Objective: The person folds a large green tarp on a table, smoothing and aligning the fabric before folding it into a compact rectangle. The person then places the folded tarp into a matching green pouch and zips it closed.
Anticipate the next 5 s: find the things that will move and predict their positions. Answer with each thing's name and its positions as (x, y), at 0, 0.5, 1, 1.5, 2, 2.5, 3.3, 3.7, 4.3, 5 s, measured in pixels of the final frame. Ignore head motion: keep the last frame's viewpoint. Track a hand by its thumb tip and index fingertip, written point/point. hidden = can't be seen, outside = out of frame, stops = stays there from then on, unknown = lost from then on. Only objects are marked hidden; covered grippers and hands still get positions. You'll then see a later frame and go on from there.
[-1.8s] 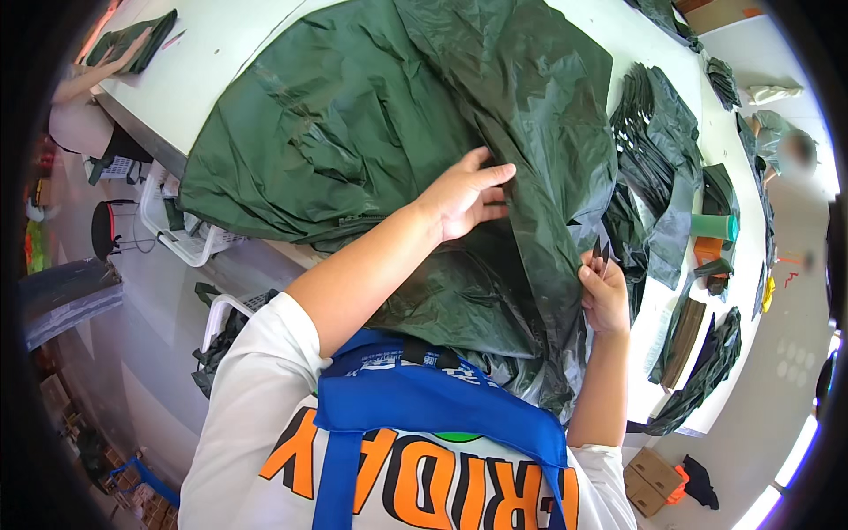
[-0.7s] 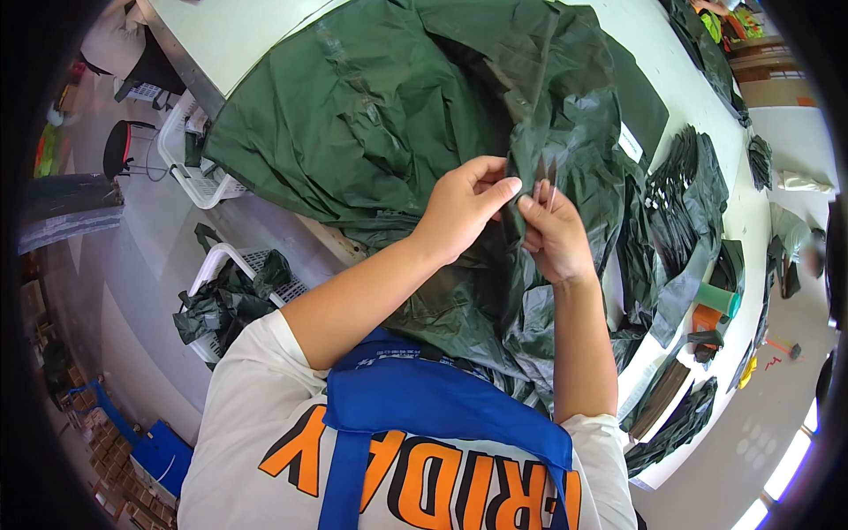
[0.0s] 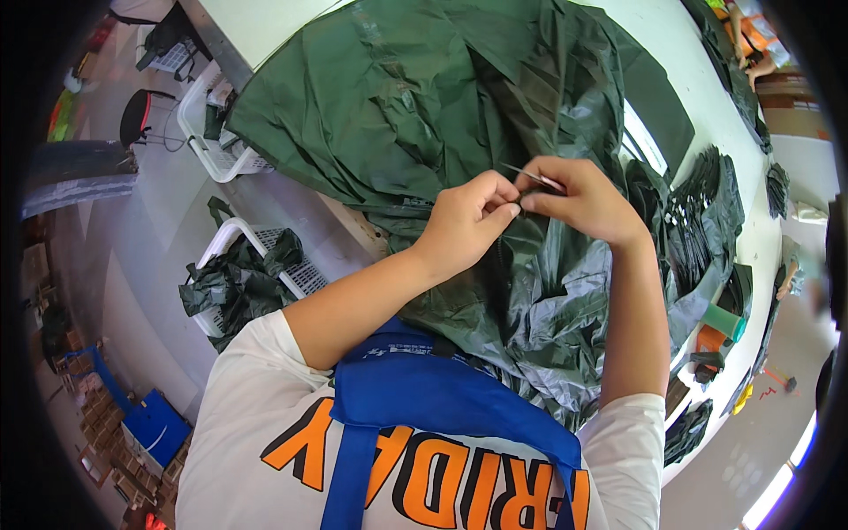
large dark green raincoat: (464, 152) (475, 187) (525, 176) (503, 144) (521, 139) (516, 142) (529, 143) (539, 185) (527, 215) (573, 226)
small metal thread snips: (538, 179) (633, 172) (590, 189) (535, 210) (529, 216) (548, 201) (571, 192) (623, 235) (655, 266) hidden
left hand: (515, 211)/(517, 200) (416, 215)/(421, 197) (446, 167)/(456, 164) (483, 185)/(482, 167) (492, 189)/(487, 180) (509, 212)/(513, 206) (526, 260)/(527, 249) (497, 248)/(454, 220) (411, 38)/(436, 38) (524, 71)/(565, 38)
right hand: (529, 203)/(523, 190) (616, 184)/(607, 178) (691, 157)/(677, 149) (497, 215)/(510, 214) (506, 235)/(504, 209) (544, 229)/(561, 208) (566, 216)/(588, 201) (620, 212)/(622, 205) (624, 337)/(628, 334) (560, 297)/(573, 277)

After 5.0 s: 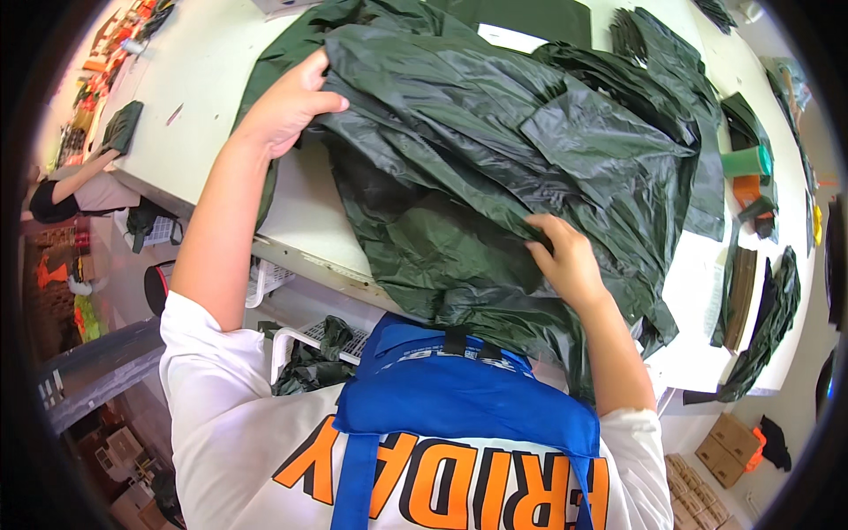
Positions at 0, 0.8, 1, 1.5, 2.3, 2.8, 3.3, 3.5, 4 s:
large dark green raincoat: (484, 179) (464, 142) (474, 144) (461, 181) (533, 182) (514, 200) (514, 207) (519, 216) (502, 212)
left hand: (343, 103)/(361, 49) (360, 100)/(368, 46) (372, 105)/(367, 48) (391, 96)/(386, 54) outside (276, 99)/(268, 98) (534, 298)/(553, 271) (526, 293)/(546, 270) (516, 284)/(539, 270)
right hand: (534, 246)/(533, 221) (468, 162)/(467, 147) (506, 163)/(496, 173) (444, 147)/(443, 151) (608, 280)/(605, 284) (629, 307)/(627, 301) (619, 307)/(610, 308) (609, 320)/(603, 318) (606, 316)/(605, 314)

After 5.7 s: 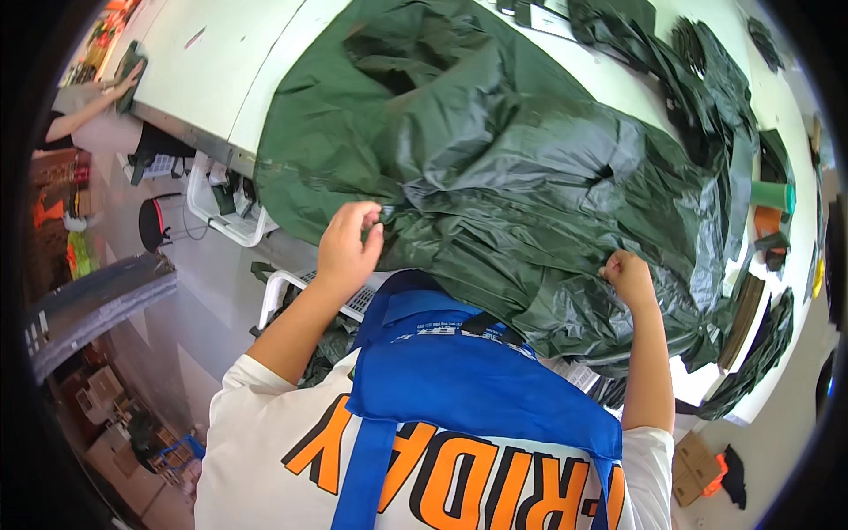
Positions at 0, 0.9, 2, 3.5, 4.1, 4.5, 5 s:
large dark green raincoat: (490, 192) (482, 172) (457, 176) (472, 169) (490, 164) (467, 153) (460, 160)
left hand: (380, 226)/(380, 208) (415, 261)/(399, 242) (417, 223)/(402, 200) (370, 84)/(359, 86) outside (264, 121)/(227, 109) (206, 150)/(210, 134)
right hand: (602, 272)/(612, 271) (414, 215)/(425, 189) (452, 240)/(428, 223) (573, 241)/(572, 223) (666, 302)/(669, 305) (692, 242)/(700, 236) (743, 271)/(743, 263)

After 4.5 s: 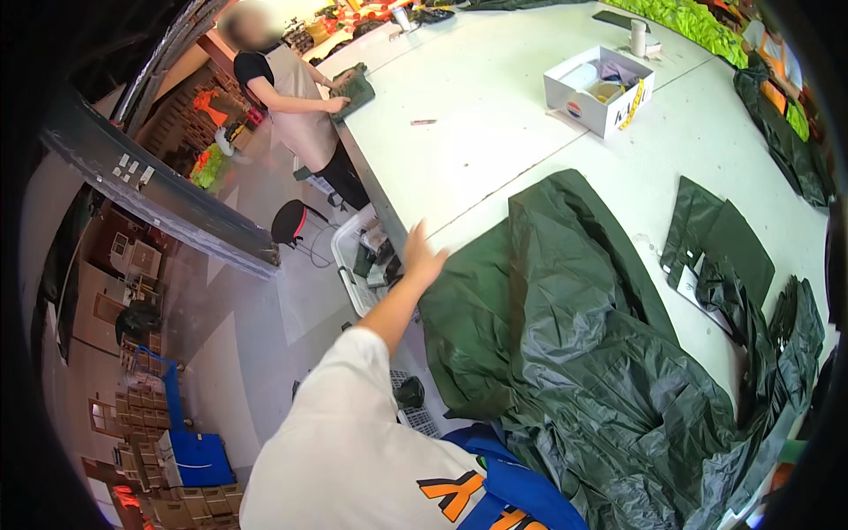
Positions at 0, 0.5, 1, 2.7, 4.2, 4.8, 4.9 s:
large dark green raincoat: (583, 358) (580, 382) (632, 366) (711, 313) (655, 353) (647, 385) (654, 387)
left hand: (461, 250)/(438, 217) (415, 250)/(422, 236) (460, 217)/(459, 215) unknown

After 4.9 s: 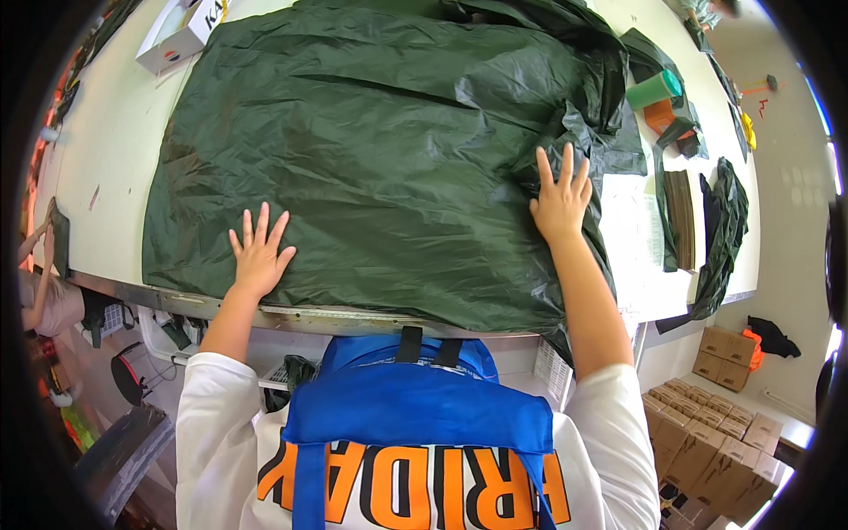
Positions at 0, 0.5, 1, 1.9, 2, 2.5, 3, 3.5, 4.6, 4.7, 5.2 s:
large dark green raincoat: (391, 166) (440, 187) (456, 203) (445, 212) (440, 217) (463, 212) (440, 202) (419, 204) (393, 211) (388, 211) (383, 211)
left hand: (289, 251)/(282, 216) (270, 260)/(259, 226) (440, 299)/(476, 279) (510, 363)/(534, 341) (499, 362)/(524, 343) (452, 298)/(475, 297) (305, 221)/(282, 203) (257, 290)/(268, 276) (276, 255)/(267, 224) (279, 261)/(264, 231) (205, 306)/(203, 310)
right hand: (543, 199)/(549, 155) (633, 249)/(624, 254) (576, 347)/(575, 321) (546, 404)/(535, 396) (552, 408)/(538, 400) (529, 284)/(522, 258) (608, 270)/(609, 271) (544, 292)/(551, 277) (506, 274)/(521, 245) (506, 274)/(522, 244) (538, 335)/(528, 318)

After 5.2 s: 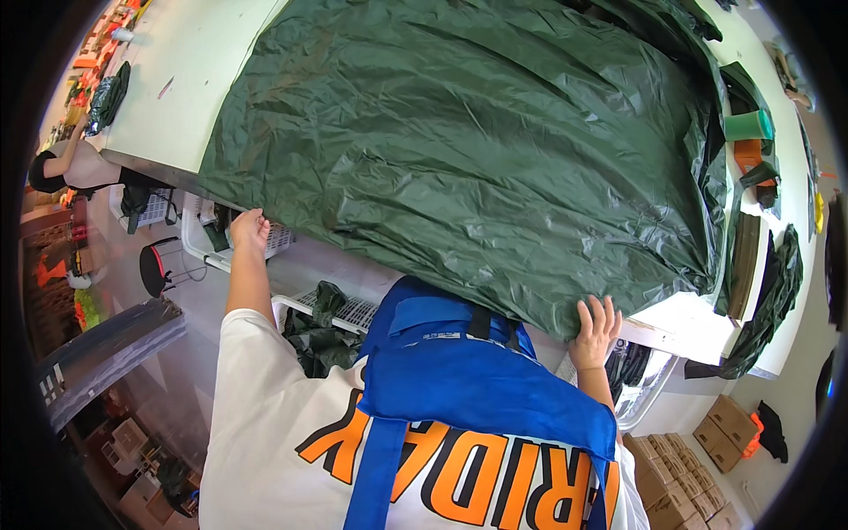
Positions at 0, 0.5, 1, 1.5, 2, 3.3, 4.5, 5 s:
large dark green raincoat: (470, 152) (470, 144) (474, 152) (468, 161) (445, 165) (510, 151) (409, 133) (403, 135)
left hand: (258, 203)/(254, 207) (223, 169)/(217, 167) (308, 141)/(275, 104) (324, 210)/(322, 196) (268, 229)/(261, 223) (480, 171)/(499, 135) (233, 155)/(237, 153) (229, 158)/(227, 168)
right hand: (585, 328)/(582, 307) (632, 316)/(621, 295) (586, 347)/(567, 318) (578, 346)/(564, 317) (583, 343)/(566, 318) (675, 293)/(678, 300) (591, 234)/(604, 210) (592, 232)/(607, 209)

